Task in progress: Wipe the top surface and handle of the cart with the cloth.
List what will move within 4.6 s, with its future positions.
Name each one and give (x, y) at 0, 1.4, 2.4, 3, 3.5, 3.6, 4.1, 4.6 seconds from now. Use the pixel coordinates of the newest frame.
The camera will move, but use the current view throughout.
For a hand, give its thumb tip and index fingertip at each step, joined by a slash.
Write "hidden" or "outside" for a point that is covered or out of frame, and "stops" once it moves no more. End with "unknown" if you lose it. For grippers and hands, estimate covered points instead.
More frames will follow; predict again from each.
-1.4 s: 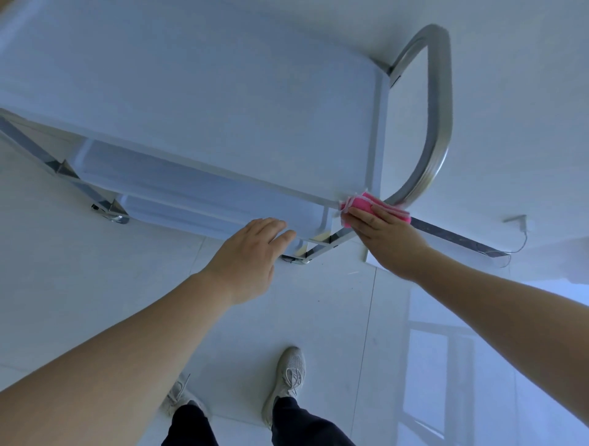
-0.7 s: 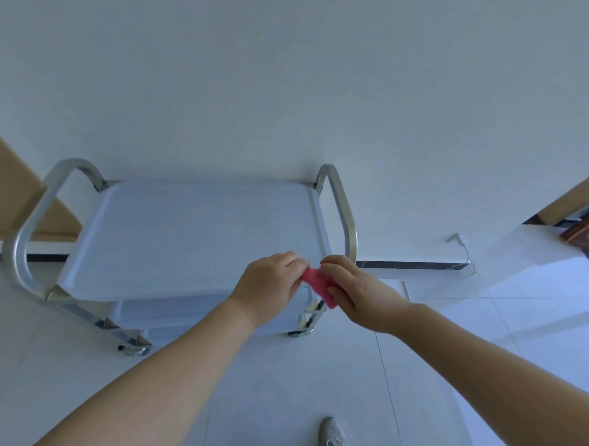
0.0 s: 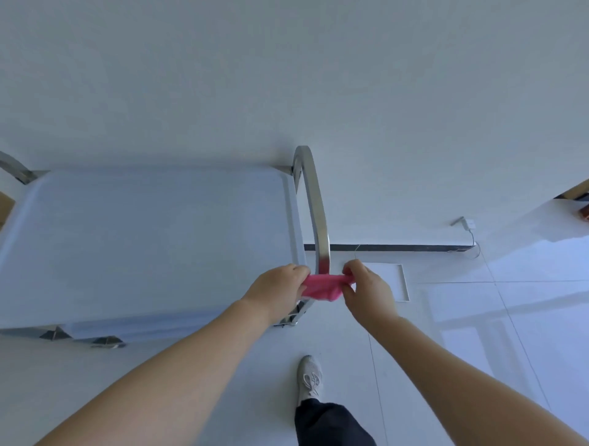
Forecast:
pink cloth: (325, 286) (311, 201) (279, 149) (28, 180) outside outside outside outside
left hand: (303, 281)/(302, 281) (242, 215)/(257, 210) (194, 175)/(204, 168) (19, 174)/(25, 158) outside outside outside outside
right hand: (349, 282)/(347, 275) (307, 206)/(332, 196) (287, 152)/(285, 150) (36, 186)/(33, 159) outside outside outside outside

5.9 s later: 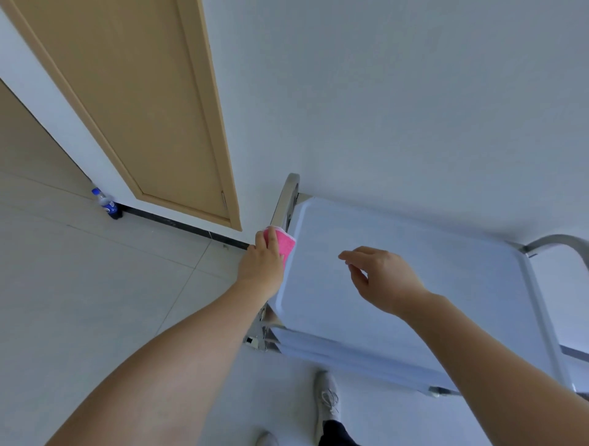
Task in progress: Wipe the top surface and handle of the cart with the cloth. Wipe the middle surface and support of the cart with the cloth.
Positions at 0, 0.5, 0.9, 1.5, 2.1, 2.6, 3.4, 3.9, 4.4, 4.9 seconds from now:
pink cloth: (282, 243) (276, 298) (261, 311) (336, 370) outside (413, 439) (449, 379) (453, 379) (452, 373) (453, 351)
left hand: (282, 254)/(268, 226) (281, 314)/(261, 288) (268, 326)/(242, 304) (345, 381)/(333, 349) outside/(382, 435) (401, 438)/(400, 426) (442, 379)/(441, 364) (414, 368)/(410, 360) (410, 366)/(415, 353) (410, 366)/(416, 354)
right hand: (355, 264)/(338, 255) (380, 334)/(362, 328) (380, 359)/(361, 354) (389, 402)/(363, 357) outside/(379, 422) (435, 434)/(427, 429) (470, 378)/(466, 361) (437, 384)/(439, 364) (444, 376)/(444, 358) (447, 357)/(456, 349)

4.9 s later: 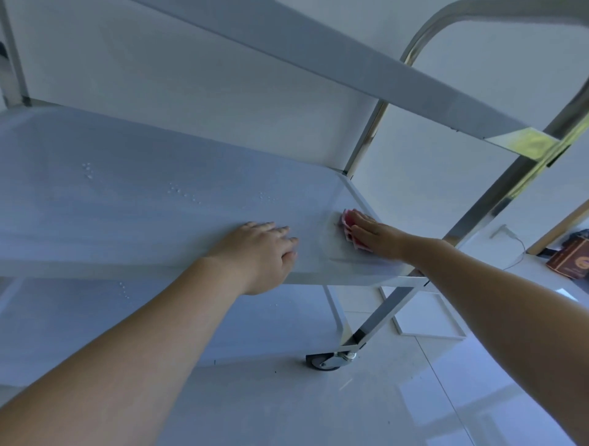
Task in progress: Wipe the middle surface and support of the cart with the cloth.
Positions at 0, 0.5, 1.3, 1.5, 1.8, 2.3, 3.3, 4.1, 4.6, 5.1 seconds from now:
pink cloth: (354, 227) (360, 256) (352, 213) (347, 198) (340, 185) (330, 202) (322, 229) (312, 163) (291, 188) (298, 243)
left hand: (296, 247)/(302, 232) (298, 250)/(302, 233) (286, 260)/(292, 233) (286, 259)/(292, 232) (286, 259)/(292, 232) (287, 259)/(292, 231) (254, 240)/(263, 223) stops
right hand: (349, 233)/(358, 229) (362, 274)/(349, 244) (351, 231)/(344, 211) (341, 214)/(333, 198) (322, 194)/(325, 180) (317, 216)/(316, 199) (323, 248)/(310, 220) (302, 171)/(308, 163) (286, 197)/(279, 182) (304, 266)/(282, 242)

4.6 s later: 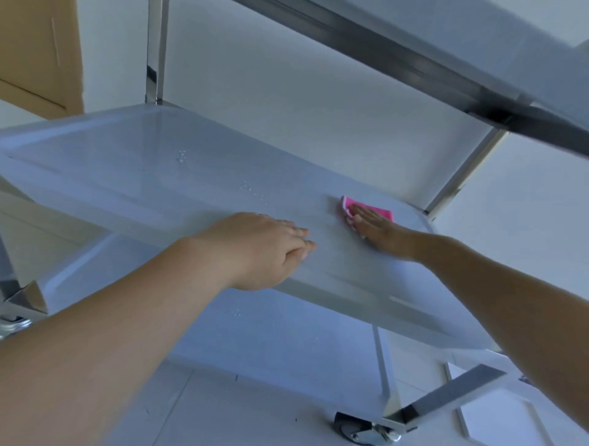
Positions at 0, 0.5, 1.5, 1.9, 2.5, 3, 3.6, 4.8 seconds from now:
pink cloth: (363, 211) (360, 268) (341, 201) (344, 180) (327, 185) (278, 246) (263, 217) (276, 166)
left hand: (306, 246)/(322, 237) (308, 246)/(320, 236) (229, 213)/(250, 201) (229, 215)/(250, 200) (229, 212)/(251, 202) (231, 213)/(251, 203) (188, 198)/(209, 184) (171, 193)/(188, 192)
right hand: (355, 219)/(351, 203) (361, 297)/(341, 262) (341, 206)/(333, 191) (338, 186)/(342, 180) (318, 195)/(316, 182) (292, 292)/(272, 238) (275, 233)/(256, 203) (261, 158)/(258, 167)

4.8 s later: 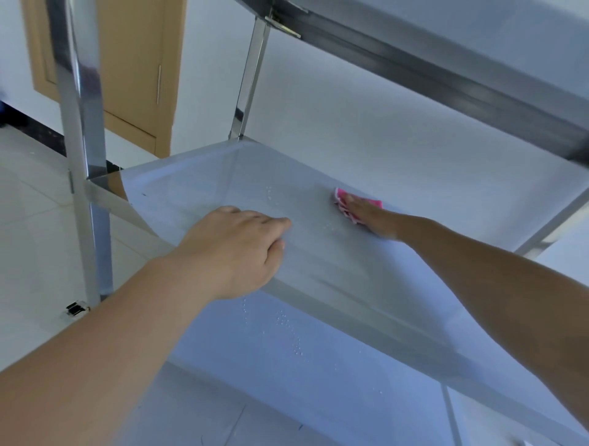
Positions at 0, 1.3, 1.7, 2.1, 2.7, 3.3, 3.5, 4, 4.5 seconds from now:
pink cloth: (353, 204) (270, 248) (293, 195) (317, 176) (257, 190) (239, 227) (240, 224) (264, 167) (261, 157)
left hand: (279, 236)/(284, 232) (198, 199)/(213, 205) (198, 195)/(218, 201) (194, 196)/(220, 198) (186, 195)/(203, 179) (161, 186)/(189, 174) (157, 203)/(182, 186) (139, 202)/(174, 187) (115, 213)/(144, 192)
right hand: (340, 196)/(332, 204) (277, 263)/(262, 227) (283, 189)/(281, 189) (310, 168)/(312, 179) (241, 185)/(238, 193) (242, 238)/(217, 216) (243, 227)/(218, 213) (256, 157)/(251, 169) (255, 146)/(255, 161)

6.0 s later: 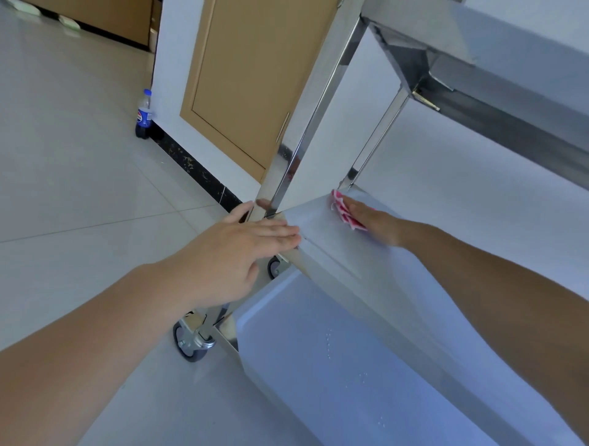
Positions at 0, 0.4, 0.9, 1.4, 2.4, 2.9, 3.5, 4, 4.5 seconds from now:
pink cloth: (346, 210) (347, 192) (346, 190) (318, 214) (281, 240) (238, 221) (294, 262) (380, 323) (496, 419)
left hand: (252, 253)/(302, 232) (247, 251)/(302, 231) (245, 254)/(301, 232) (248, 257)/(302, 234) (173, 286)/(217, 283) (159, 291)/(200, 285) (226, 340)/(260, 335) (310, 413)/(289, 425) outside
right hand: (339, 192)/(328, 210) (344, 181)/(341, 188) (341, 179)/(337, 186) (305, 195)/(315, 218) (291, 260)/(275, 221) (244, 241)/(228, 226) (302, 300)/(276, 260) (403, 378)/(372, 333) outside/(483, 423)

